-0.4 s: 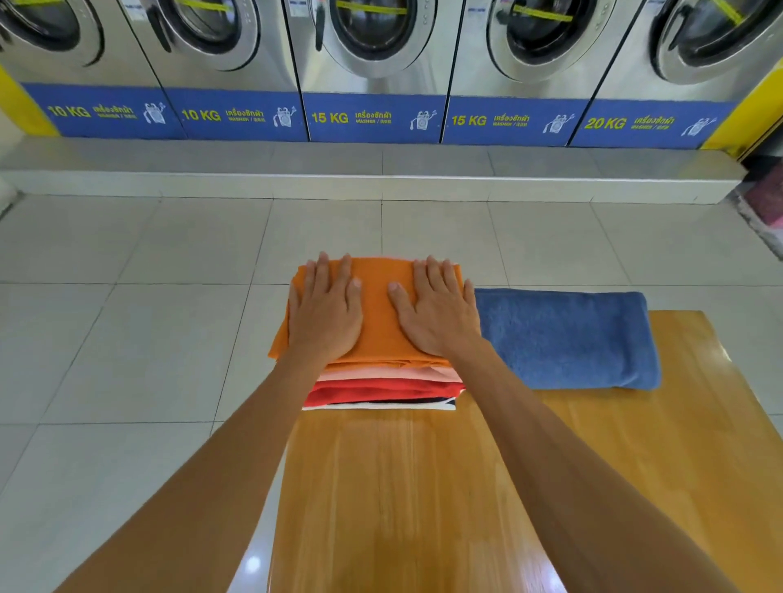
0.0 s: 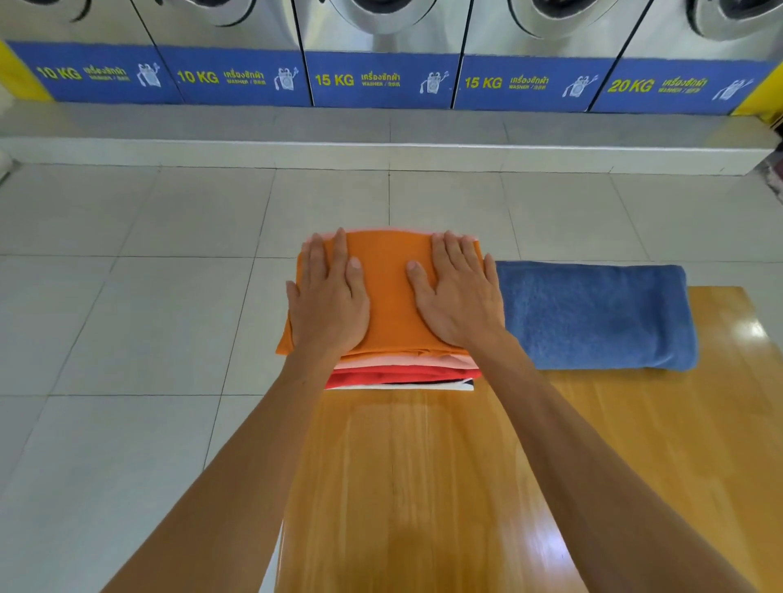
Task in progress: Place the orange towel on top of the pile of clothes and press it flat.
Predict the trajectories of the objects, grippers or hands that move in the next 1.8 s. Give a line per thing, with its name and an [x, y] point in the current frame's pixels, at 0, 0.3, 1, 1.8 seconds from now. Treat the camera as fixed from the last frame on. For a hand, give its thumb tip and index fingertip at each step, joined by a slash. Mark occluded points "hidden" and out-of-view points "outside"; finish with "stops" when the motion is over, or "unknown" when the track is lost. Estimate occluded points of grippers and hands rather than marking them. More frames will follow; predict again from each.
left hand: [354, 262]/[334, 230] [358, 259]/[336, 227] [287, 222]/[297, 239] [261, 320]/[226, 312]
right hand: [414, 265]/[442, 233] [414, 263]/[438, 229] [327, 272]/[362, 225] [400, 266]/[419, 230]

